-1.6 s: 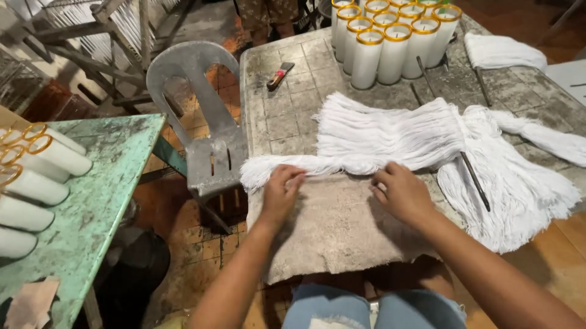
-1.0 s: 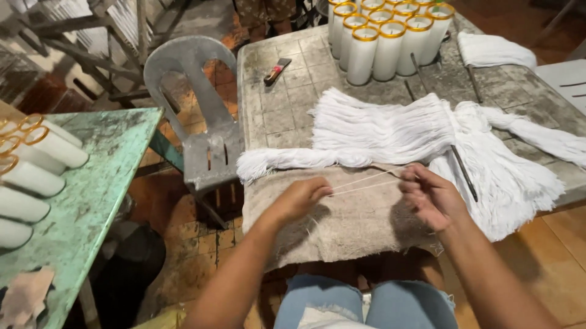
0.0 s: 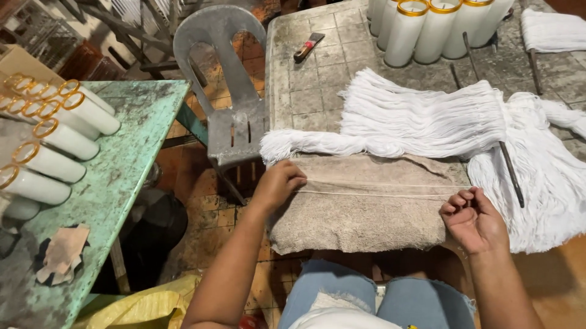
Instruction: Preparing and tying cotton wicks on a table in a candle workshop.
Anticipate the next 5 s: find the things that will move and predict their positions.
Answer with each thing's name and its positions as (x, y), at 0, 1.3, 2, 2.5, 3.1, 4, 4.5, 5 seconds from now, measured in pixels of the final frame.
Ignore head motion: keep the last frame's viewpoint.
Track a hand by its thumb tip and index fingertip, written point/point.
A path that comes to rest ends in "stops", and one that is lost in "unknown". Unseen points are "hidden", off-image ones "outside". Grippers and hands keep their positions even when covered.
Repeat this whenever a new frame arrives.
white cotton wick string: (377, 190) (366, 209) (357, 225) (364, 221) (383, 212) (388, 216) (438, 217) (402, 144)
left hand: (306, 180)/(306, 182) (339, 181)/(340, 172) (373, 223)/(374, 222) (384, 233)/(383, 231) (379, 213)/(379, 209) (383, 217)/(384, 214) (392, 228)/(387, 226) (367, 153)/(368, 139)
right hand: (475, 187)/(476, 194) (391, 220)/(388, 216) (383, 223)/(381, 219) (371, 229)/(356, 215) (391, 217)/(385, 217) (414, 207)/(411, 216) (549, 191)/(510, 164) (389, 146)/(396, 139)

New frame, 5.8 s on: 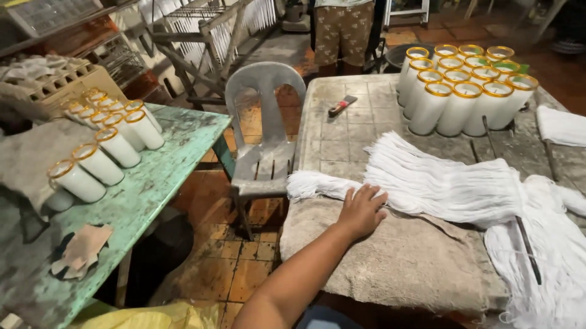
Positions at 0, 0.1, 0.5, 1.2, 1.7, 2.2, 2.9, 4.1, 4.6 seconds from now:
white cotton wick string: hidden hidden hidden (529, 273) (522, 270) (524, 274) hidden (492, 305) (487, 308)
white cotton wick string: hidden hidden (444, 259) (392, 257) (391, 257) (398, 259) (415, 257) (409, 263) (412, 271)
left hand: (385, 213)/(387, 196) (404, 217)/(403, 202) (432, 256)/(432, 258) (304, 225)/(305, 225) (312, 230)/(310, 229) (322, 245)/(320, 244) (327, 245)/(326, 238) (408, 261)/(406, 259) (410, 274)/(410, 273)

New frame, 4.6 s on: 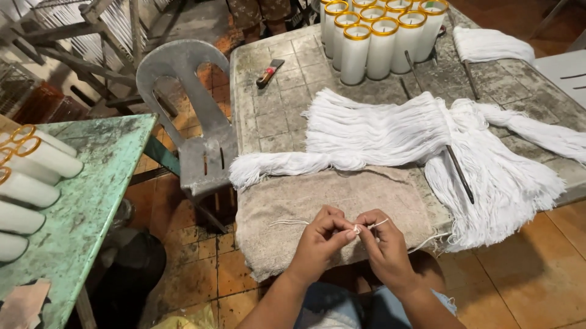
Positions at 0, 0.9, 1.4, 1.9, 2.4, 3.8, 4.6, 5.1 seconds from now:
white cotton wick string: (426, 241) (432, 239) (435, 218) (438, 203) (440, 191) (442, 189) hidden hidden
white cotton wick string: (356, 228) (360, 230) (366, 245) (527, 233) hidden hidden hidden hidden
left hand: (353, 233)/(353, 231) (353, 232)/(352, 229) (355, 248)/(357, 245) (334, 234)/(338, 236) (329, 163)/(331, 157) (344, 168)/(344, 162) (346, 167)/(338, 142) (350, 192)/(354, 197)
right hand: (359, 224)/(356, 227) (383, 222)/(377, 226) (358, 237)/(356, 190) (525, 184)/(532, 156) (369, 160)/(369, 158) (356, 160)/(361, 155) (552, 97)/(550, 99) (424, 182)/(422, 181)

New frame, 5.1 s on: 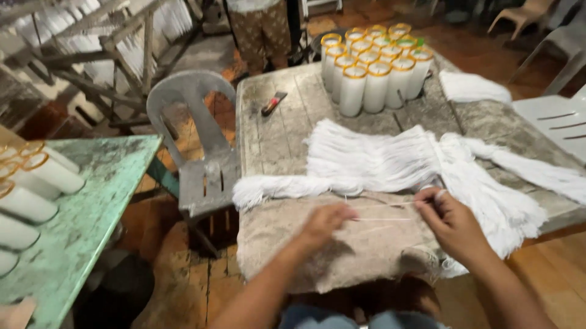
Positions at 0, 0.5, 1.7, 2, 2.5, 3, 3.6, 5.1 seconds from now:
white cotton wick string: hidden (419, 259) (421, 257) (419, 255) (434, 261) (430, 256) (432, 254) hidden
white cotton wick string: (385, 212) (348, 234) (362, 217) (352, 235) (363, 231) (366, 230) (361, 226) hidden
left hand: (350, 215)/(354, 219) (261, 222)/(262, 223) (280, 226)/(276, 226) (303, 224)/(301, 222) (366, 235)/(363, 233) (365, 233)/(364, 230) (360, 228)/(357, 229) (346, 188)/(345, 184)
right hand: (419, 206)/(417, 205) (432, 227)/(431, 233) (450, 213)/(460, 203) (413, 222)/(422, 205) (373, 236)/(388, 207) (365, 234)/(361, 232) (372, 229)/(373, 226) (380, 176)/(379, 167)

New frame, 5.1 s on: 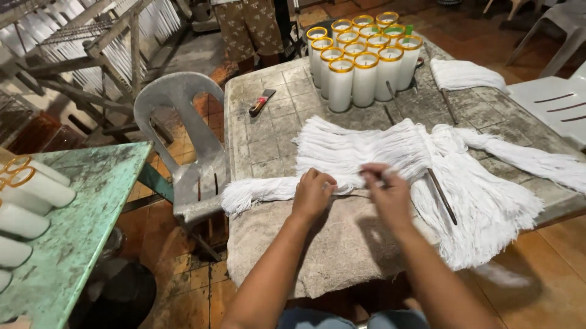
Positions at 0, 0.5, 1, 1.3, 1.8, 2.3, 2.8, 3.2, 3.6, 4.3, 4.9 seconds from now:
white cotton wick string: hidden (409, 233) hidden hidden hidden (394, 259) (393, 261) (392, 262) (390, 265) (422, 271) (424, 268)
white cotton wick string: hidden hidden hidden hidden (384, 214) (341, 227) (343, 226) (339, 228) (346, 229) (363, 219) (347, 248)
left hand: (334, 187)/(333, 183) (334, 188)/(333, 185) (333, 181)/(326, 170) (324, 179)/(323, 168) (383, 223)/(390, 216) (276, 239)/(280, 246) (258, 247)/(260, 248) (263, 250)/(262, 251) (280, 235)/(279, 236) (273, 229)/(272, 231) (356, 254)/(359, 233)
right hand: (365, 175)/(364, 165) (343, 180)/(344, 184) (365, 181)/(364, 176) (533, 132)/(524, 135) (390, 220)/(390, 219) (414, 213)/(398, 208) (420, 218)/(413, 218) (418, 219)/(406, 216) (416, 221)/(415, 223) (464, 216)/(458, 218) (355, 250)/(352, 247)

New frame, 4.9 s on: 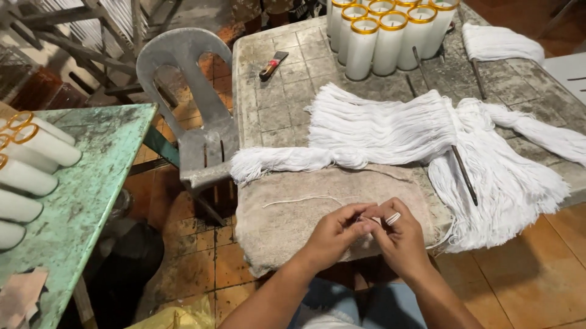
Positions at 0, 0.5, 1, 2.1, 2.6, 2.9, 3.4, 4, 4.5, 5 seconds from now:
white cotton wick string: (440, 241) (442, 238) (444, 239) (449, 239) (405, 266) hidden hidden hidden hidden hidden
white cotton wick string: (359, 218) (357, 225) (367, 213) (376, 218) (390, 218) (462, 201) hidden hidden hidden hidden
left hand: (369, 224)/(373, 203) (371, 231)/(371, 228) (364, 214)/(364, 209) (370, 218)/(372, 215) (375, 233)/(381, 226) (351, 228)/(349, 231) (332, 163)/(333, 151) (331, 167)/(333, 152) (328, 167)/(328, 148) (382, 183)/(393, 161)
right hand: (367, 219)/(365, 216) (364, 224)/(362, 229) (374, 215)/(372, 218) (394, 219)/(390, 227) (395, 195)/(404, 152) outside (358, 160)/(355, 154) (351, 158)/(352, 155) (504, 105)/(490, 129) (395, 202)/(394, 197)

